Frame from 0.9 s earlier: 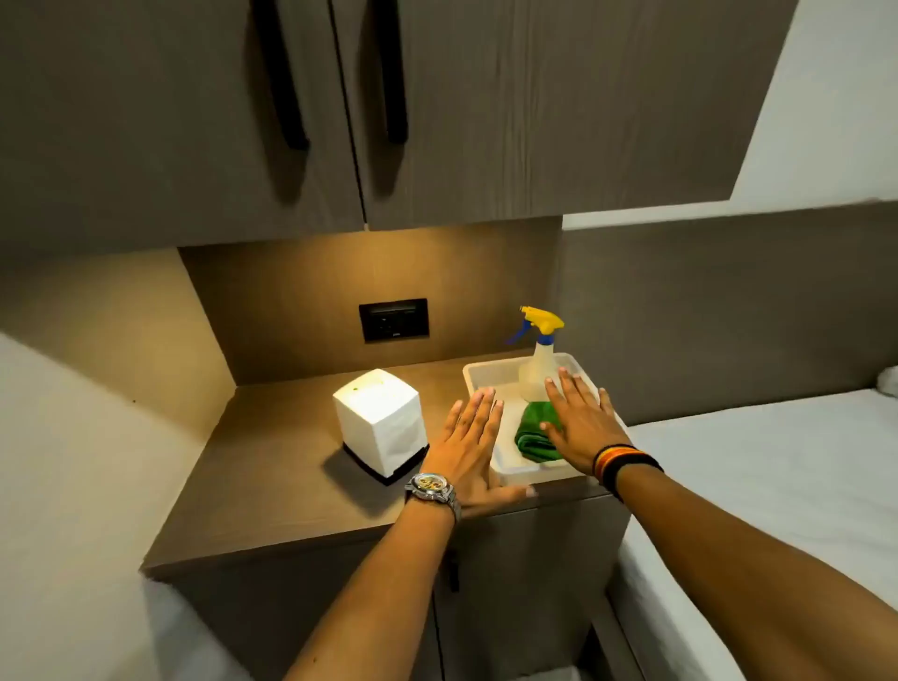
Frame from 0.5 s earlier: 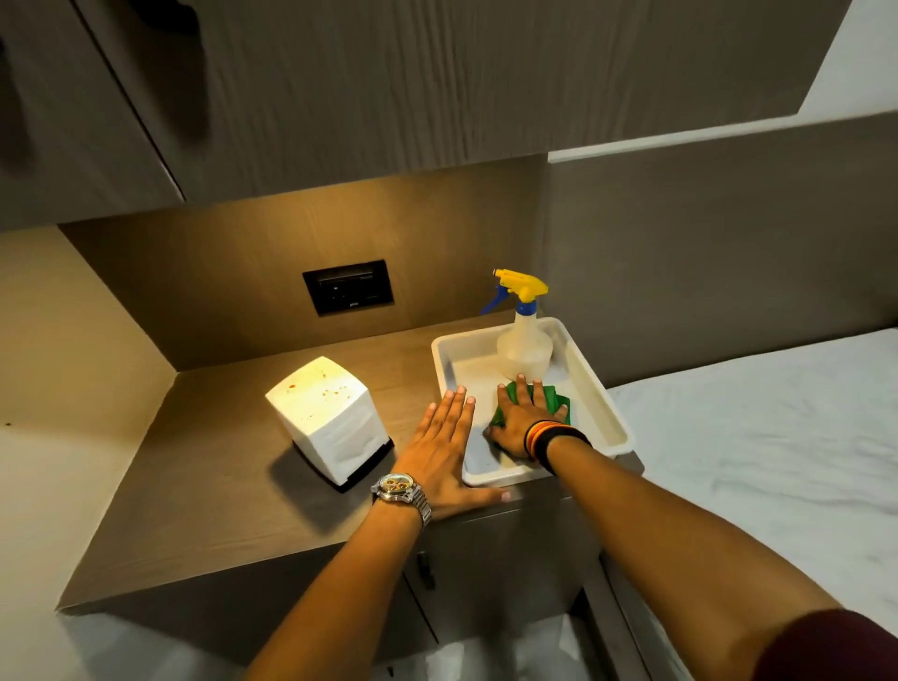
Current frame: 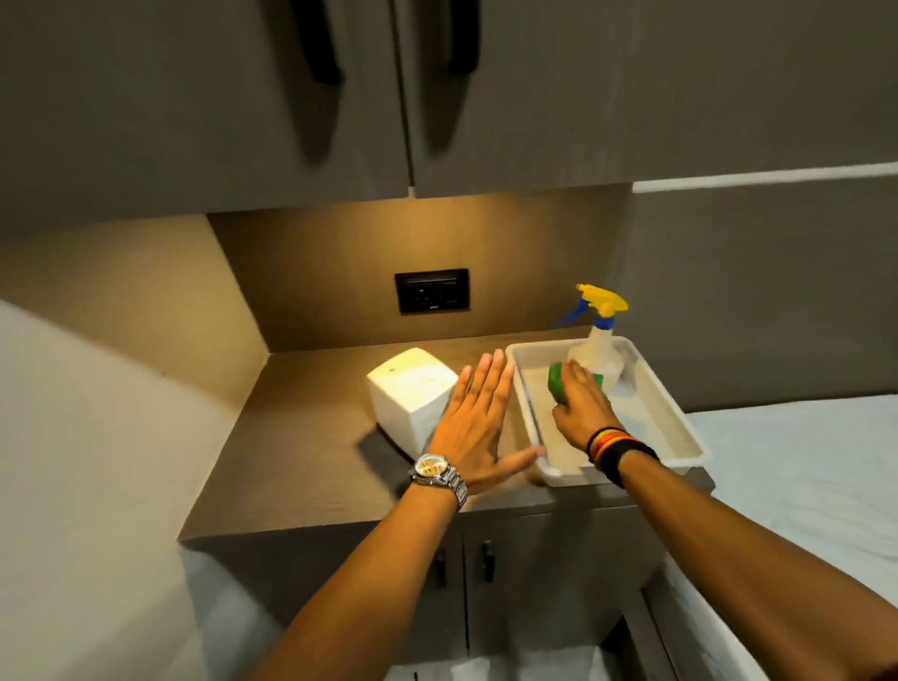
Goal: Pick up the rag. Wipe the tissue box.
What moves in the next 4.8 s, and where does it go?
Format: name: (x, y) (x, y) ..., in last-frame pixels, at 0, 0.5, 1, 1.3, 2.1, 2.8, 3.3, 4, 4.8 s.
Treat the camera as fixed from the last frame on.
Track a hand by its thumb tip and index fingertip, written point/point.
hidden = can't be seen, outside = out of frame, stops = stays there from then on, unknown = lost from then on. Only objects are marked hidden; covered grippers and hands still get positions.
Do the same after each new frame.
green rag: (570, 383) (394, 390) (394, 393) (395, 388) (383, 363) (480, 400) (468, 422) (454, 379) (458, 395)
white tissue box: (414, 400) (414, 400) (420, 393) (430, 394) (431, 393) (423, 403) (415, 408) (415, 405) (409, 396)
left hand: (543, 445)/(507, 363) (424, 452)/(351, 396) (454, 413)/(369, 392) (452, 416)/(367, 388) (452, 417)/(373, 383) (435, 432)/(374, 366) (426, 371)/(420, 339) (430, 376)/(428, 352) (427, 376)/(427, 354)
right hand: (566, 405)/(565, 363) (406, 409)/(406, 361) (405, 417)/(398, 365) (420, 401)/(403, 363) (406, 369)/(389, 344) (510, 384)/(485, 362) (474, 418)/(479, 392) (451, 375)/(448, 355) (447, 412)/(456, 379)

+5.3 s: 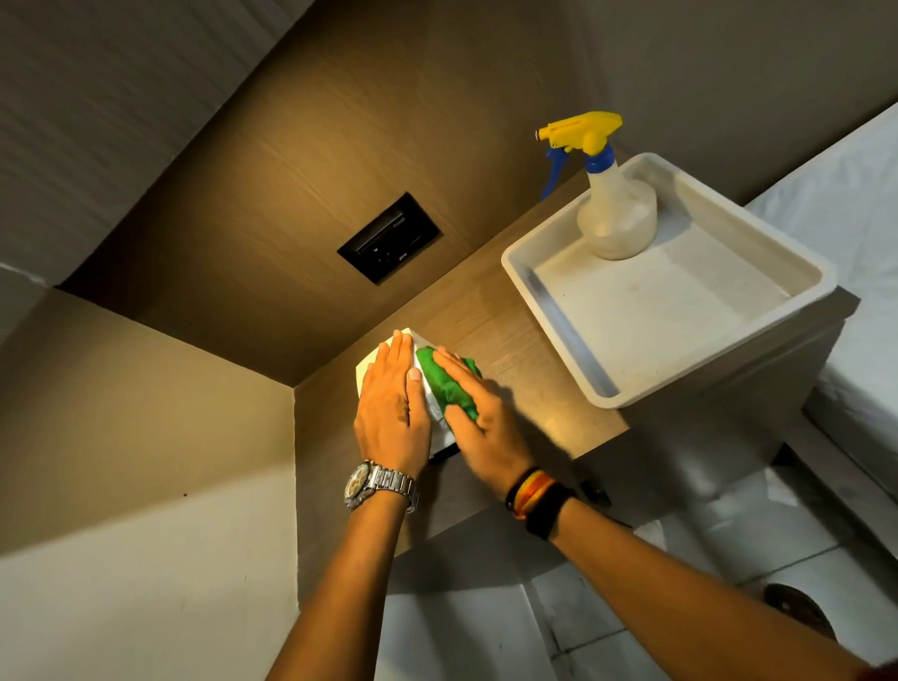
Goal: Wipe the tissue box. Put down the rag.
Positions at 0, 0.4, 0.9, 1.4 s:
green rag: (448, 381) (437, 344) (472, 418) (631, 263)
left hand: (408, 369)/(401, 338) (408, 369)/(401, 338) (409, 370)/(400, 336) (502, 309)/(478, 272)
right hand: (449, 401)/(441, 354) (446, 363)/(434, 324) (479, 446)/(463, 380) (608, 291)/(589, 242)

